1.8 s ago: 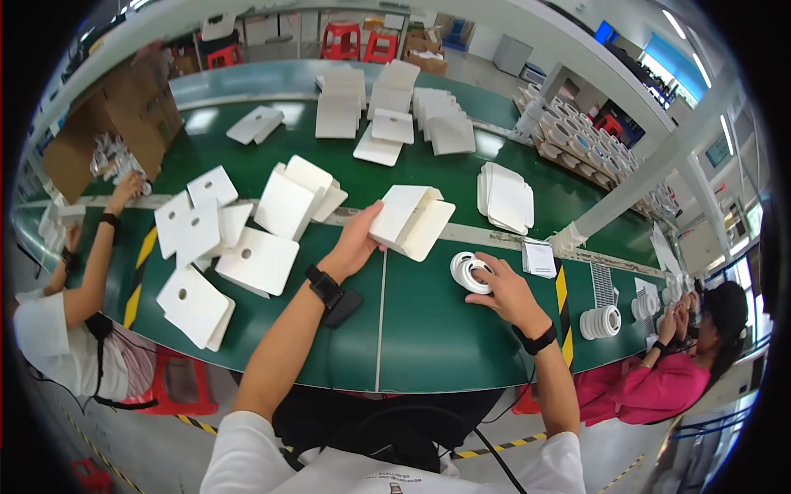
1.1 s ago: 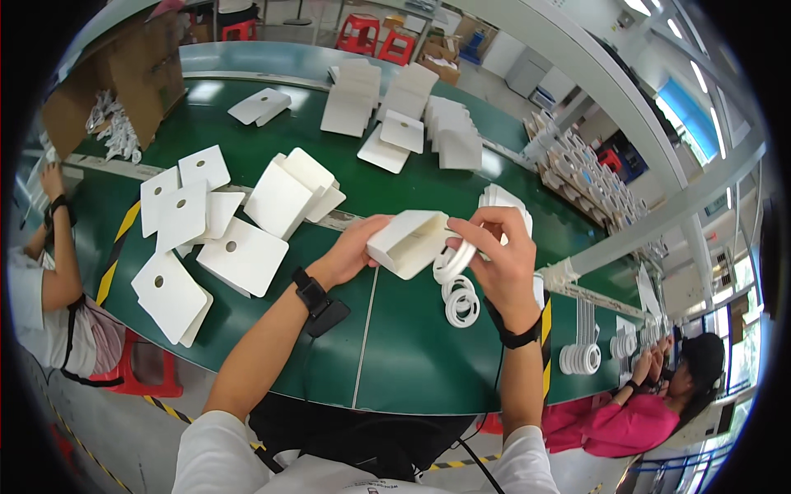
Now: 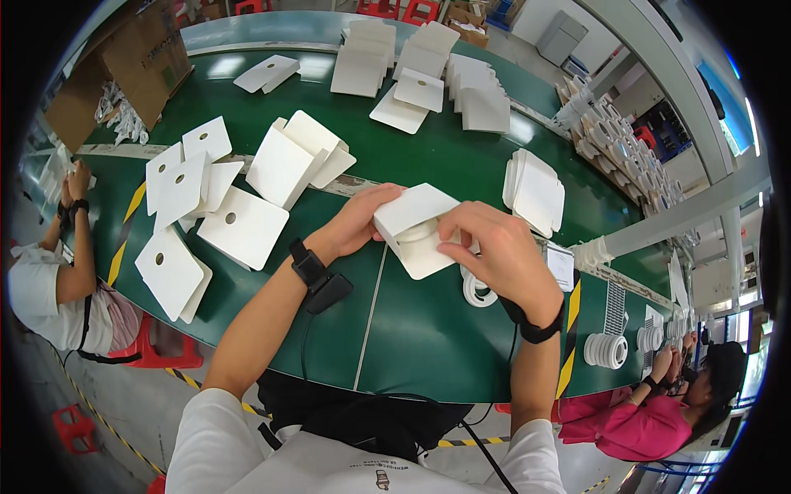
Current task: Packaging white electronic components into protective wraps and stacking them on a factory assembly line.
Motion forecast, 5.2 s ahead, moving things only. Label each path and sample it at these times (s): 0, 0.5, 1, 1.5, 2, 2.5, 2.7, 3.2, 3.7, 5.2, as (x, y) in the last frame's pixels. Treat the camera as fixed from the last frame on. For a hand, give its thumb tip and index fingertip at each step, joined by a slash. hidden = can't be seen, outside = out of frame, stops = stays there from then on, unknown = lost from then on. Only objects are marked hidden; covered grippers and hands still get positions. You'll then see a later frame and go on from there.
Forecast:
white cardboard sleeve: (417, 227) (428, 229) (281, 228) (231, 213) stops
white cardboard sleeve: (398, 112) (398, 112) (398, 112) (398, 112) (398, 112) (398, 112) (401, 113) (423, 141) (471, 231) (409, 145)
white plastic ring component: (420, 231) (441, 223) hidden hidden hidden hidden hidden hidden hidden hidden
white plastic ring component: (480, 291) (480, 291) (480, 291) (480, 291) (480, 291) (473, 260) (492, 256) (520, 269) hidden (547, 261)
left hand: (395, 186)/(412, 194) (415, 186)/(439, 205) (430, 204)/(440, 218) (423, 204)/(434, 218) (417, 203)/(433, 215) (408, 157)/(418, 158) (388, 112)/(392, 111) (380, 148)/(379, 137) (460, 225)/(462, 203) (399, 181)/(399, 158)
right hand: (452, 250)/(455, 228) (501, 226)/(491, 209) (372, 284)/(346, 259) (288, 264)/(268, 242) (393, 269)/(381, 250) (470, 267)/(469, 238) (487, 259)/(485, 234) (518, 255)/(517, 235) (491, 236)/(499, 201) (554, 247)/(551, 234)

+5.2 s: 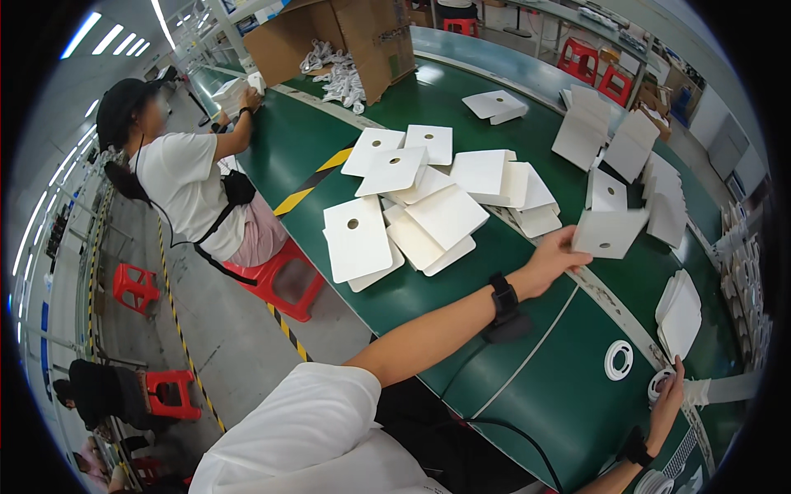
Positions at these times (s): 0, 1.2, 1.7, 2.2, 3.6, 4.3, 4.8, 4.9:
white cardboard sleeve: (608, 233) (598, 335) (596, 341) (613, 339) (439, 166) stops
white cardboard sleeve: (607, 193) (607, 193) (607, 193) (607, 193) (607, 193) (622, 293) (621, 319) (619, 330)
white plastic ring component: (660, 387) (630, 367) (595, 354) hidden hidden hidden hidden hidden
white plastic ring component: (618, 359) (618, 359) (618, 359) (618, 359) (621, 345) (633, 346) (638, 371) (640, 371)
left hand: (590, 262)/(596, 241) (573, 312)/(601, 307) (575, 311)/(601, 306) (585, 332)/(609, 321) (587, 229)/(597, 212) (603, 300)/(620, 277) (603, 320)/(619, 300) (601, 326)/(618, 309)
right hand: (671, 376)/(674, 363) (628, 377)/(644, 368) (602, 378)/(617, 363) (617, 379)/(628, 367) (610, 362)/(626, 339) (624, 354)/(633, 354) (647, 364)/(649, 362) (647, 364)/(651, 362)

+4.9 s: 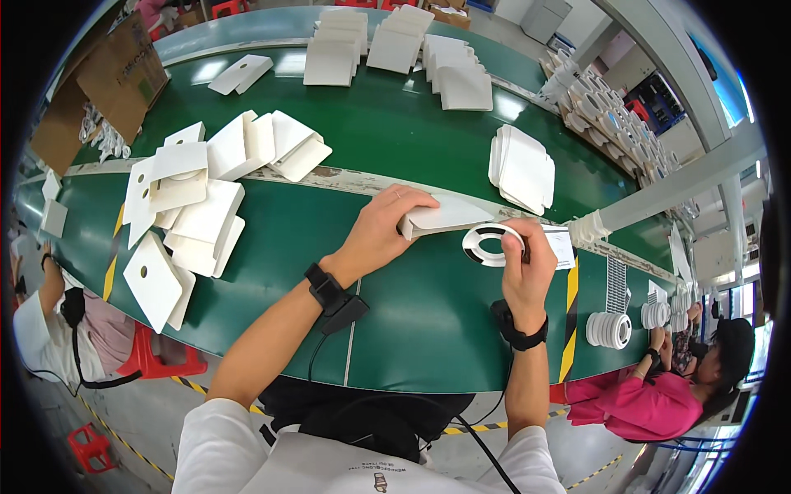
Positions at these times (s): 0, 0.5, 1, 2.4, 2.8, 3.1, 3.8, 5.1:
white cardboard sleeve: (445, 216) (444, 218) (451, 231) (454, 231) (375, 196) (162, 217) (141, 236) (141, 236)
white cardboard sleeve: (240, 74) (240, 74) (240, 74) (240, 74) (240, 74) (240, 74) (240, 74) (458, 219)
white plastic ring component: (492, 245) (456, 235) (447, 236) hidden hidden hidden hidden hidden
left hand: (423, 223)/(430, 197) (431, 239)/(442, 209) (431, 242)/(444, 214) (435, 245)/(445, 213) (428, 211)/(430, 195) (436, 207)/(437, 203) (451, 221)/(450, 206) (440, 233)/(442, 184)
right hand: (498, 234)/(502, 229) (470, 249)/(477, 235) (481, 241)/(498, 226) (491, 233)/(485, 215) (469, 181)/(454, 159) (263, 227)/(233, 194) (244, 102)/(244, 97) (509, 269)/(500, 249)

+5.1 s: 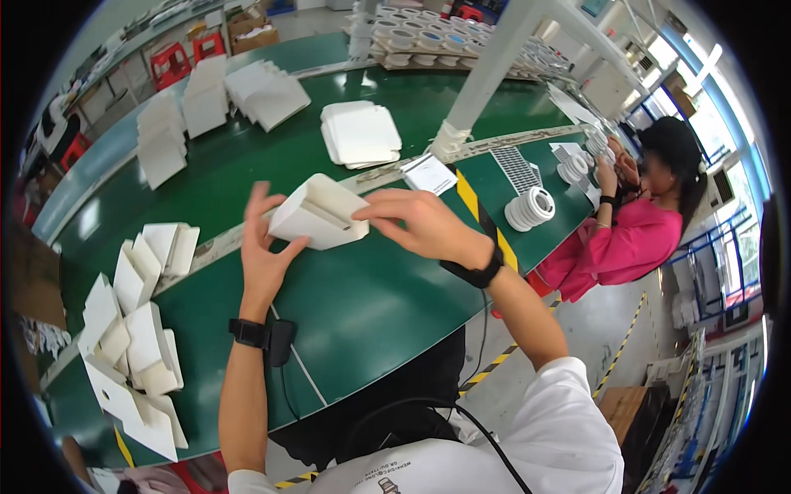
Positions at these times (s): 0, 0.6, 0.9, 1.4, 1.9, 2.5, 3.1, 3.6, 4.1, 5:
white cardboard sleeve: (319, 212) (314, 211) (316, 207) (311, 206) (306, 204) (293, 214) (306, 225) (297, 228) (173, 210) (123, 256)
stack of white plastic rings: (530, 207) (530, 205) (533, 203) (380, 189) (354, 199) stops
white plastic ring component: hidden hidden hidden (385, 182) (368, 176) (300, 233) (304, 218) hidden hidden hidden
left hand: (306, 235)/(281, 197) (303, 240)/(288, 217) (306, 237)/(290, 212) (300, 230)/(284, 212) (297, 229)/(281, 211) (283, 226)/(265, 212) (300, 239)/(285, 218) (299, 239)/(275, 218) (287, 218)/(287, 209) (276, 214)/(261, 205)
right hand: (378, 224)/(357, 214) (530, 217)/(537, 203) (529, 216)/(537, 205) (384, 212)/(382, 191) (377, 190)/(372, 176) (314, 242)/(312, 216) (319, 222)/(320, 210) (319, 230)/(300, 210) (183, 211)/(155, 196) (199, 142)/(194, 135)

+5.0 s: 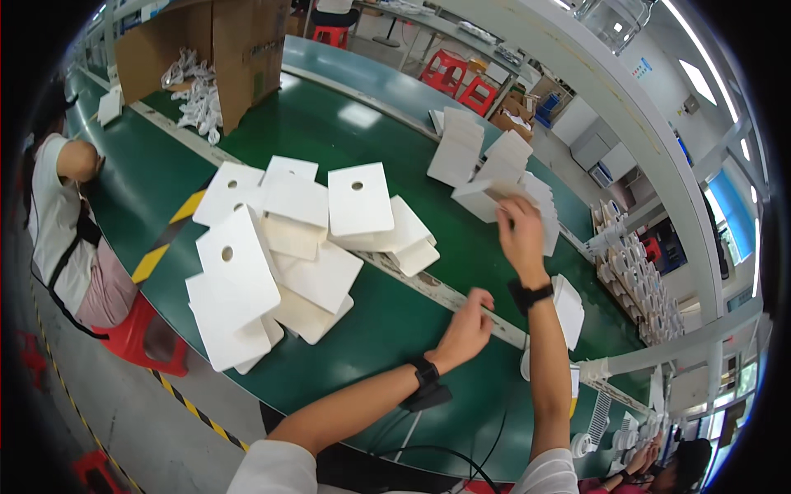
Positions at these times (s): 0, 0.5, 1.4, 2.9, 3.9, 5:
white cardboard sleeve: (488, 200) (517, 329) (523, 334) (361, 210) stops
row of nested white cardboard sleeves: (456, 148) hidden hidden (460, 156) (455, 165) (492, 190)
white plastic ring component: hidden (563, 367) (534, 337) hidden hidden hidden
left hand: (487, 315)/(487, 300) (488, 327)/(496, 309) (494, 335)/(501, 318) (500, 337)/(501, 331) (501, 329)/(499, 326) (500, 328)/(500, 326)
right hand: (499, 214)/(500, 205) (550, 359)/(556, 347) (549, 344)/(553, 341) (463, 113)/(472, 107) (463, 135)/(469, 131) (501, 181)/(498, 164)

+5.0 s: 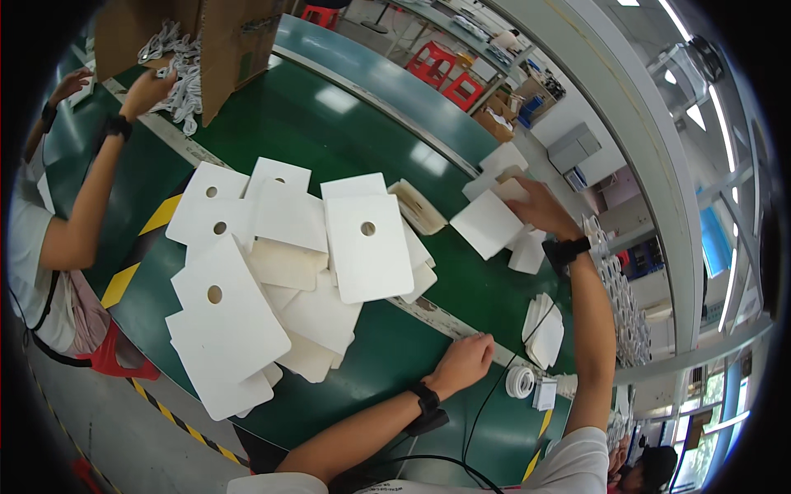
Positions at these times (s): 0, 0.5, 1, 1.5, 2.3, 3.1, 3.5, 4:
white cardboard sleeve: (418, 206) (418, 206) (489, 256) (494, 342) (489, 330) (517, 365) (372, 254) (323, 249)
row of nested white cardboard sleeves: (494, 212) (520, 285) (530, 277) stops
white cardboard sleeve: hidden hidden hidden (520, 308) (520, 308) (520, 308) (520, 308) (504, 304)
white plastic ring component: (524, 382) (524, 382) (521, 380) (519, 379) (533, 358) hidden hidden hidden
left hand: (488, 350)/(488, 348) (482, 346)/(483, 345) (465, 327)/(467, 308) (474, 351)/(477, 331) (480, 345)/(487, 322) (471, 332)/(482, 305) (484, 339)/(494, 326) (477, 329)/(482, 319)
right hand: (504, 204)/(502, 184) (536, 273)/(539, 261) (490, 272)/(499, 256) (525, 381)/(536, 371) (537, 362)/(544, 353) (533, 366)/(535, 359) (464, 343)/(464, 337) (526, 312)/(535, 298)

